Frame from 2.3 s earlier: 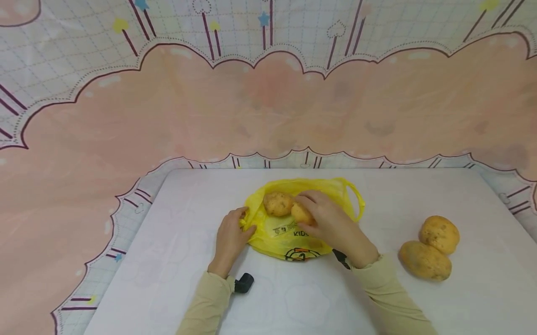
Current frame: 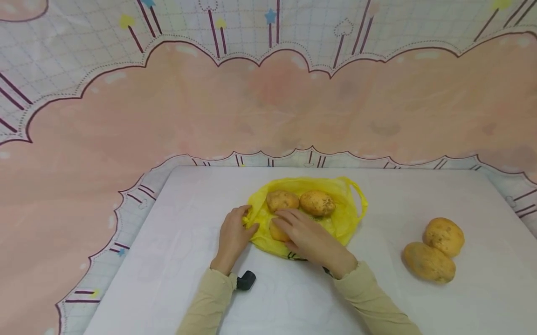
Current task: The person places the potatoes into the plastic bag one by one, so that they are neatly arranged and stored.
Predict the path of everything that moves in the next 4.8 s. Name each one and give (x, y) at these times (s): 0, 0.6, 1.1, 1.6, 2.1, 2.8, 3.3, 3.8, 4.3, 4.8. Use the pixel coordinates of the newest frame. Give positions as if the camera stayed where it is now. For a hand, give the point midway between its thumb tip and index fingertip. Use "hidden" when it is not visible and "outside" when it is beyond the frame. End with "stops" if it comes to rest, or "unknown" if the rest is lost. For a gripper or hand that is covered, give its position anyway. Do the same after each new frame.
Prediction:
right hand: (272, 233) (283, 230) (298, 227) (321, 221) (340, 221) (361, 228) (376, 238) (388, 247) (395, 257) (398, 259)

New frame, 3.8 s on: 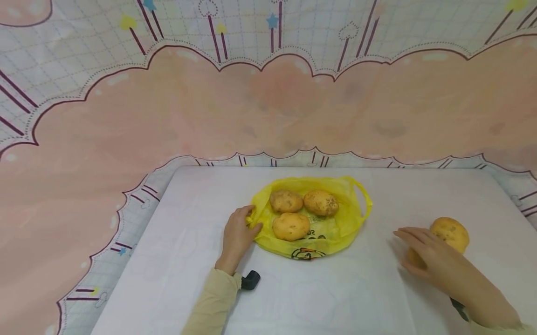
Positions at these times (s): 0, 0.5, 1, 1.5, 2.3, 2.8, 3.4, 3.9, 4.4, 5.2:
oblong brownish potato: (431, 263) (431, 263) (431, 263) (426, 258) (398, 248) (385, 250) (366, 251) (354, 245) (342, 235) (331, 226)
right hand: (391, 249) (397, 258) (400, 260) (396, 255) (373, 246) (356, 248) (343, 250) (330, 245) (318, 235) (308, 225)

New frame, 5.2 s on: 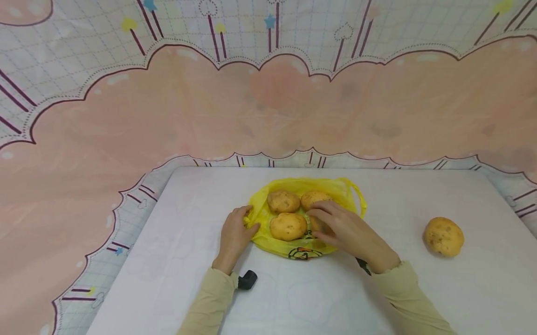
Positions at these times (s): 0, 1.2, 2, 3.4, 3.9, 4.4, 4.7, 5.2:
right hand: (304, 225) (304, 226) (303, 227) (333, 220) (348, 219) (357, 220) (363, 220) (375, 219)

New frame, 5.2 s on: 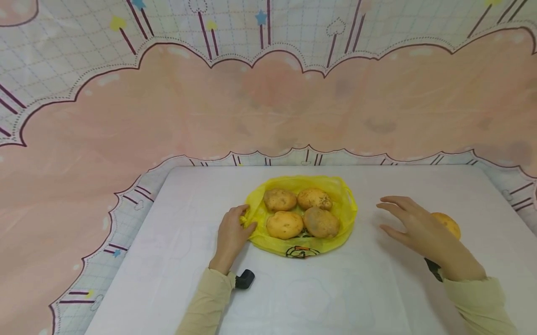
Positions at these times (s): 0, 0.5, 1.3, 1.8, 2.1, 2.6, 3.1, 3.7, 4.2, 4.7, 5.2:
round speckled potato: (441, 232) (441, 232) (441, 232) (439, 228) (439, 228) (439, 228) (431, 221) (409, 208) (390, 203) (376, 198) (363, 197)
right hand: (371, 216) (392, 217) (411, 221) (416, 224) (416, 227) (417, 230) (410, 223) (390, 211) (371, 206) (357, 201) (344, 200)

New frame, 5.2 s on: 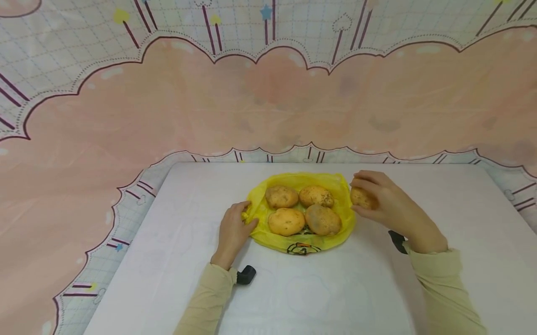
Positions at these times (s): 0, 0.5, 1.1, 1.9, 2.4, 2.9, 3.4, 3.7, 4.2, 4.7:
round speckled potato: (366, 196) (356, 195) (336, 195) (310, 201) (304, 203) (300, 204) stops
left hand: (249, 211) (249, 211) (249, 211) (249, 211) (248, 211) (248, 211) (248, 211) (249, 211) (247, 207) (247, 196)
right hand: (346, 198) (336, 197) (316, 199) (291, 203) (285, 204) (281, 204) (279, 206) (279, 205) (286, 201) (299, 195)

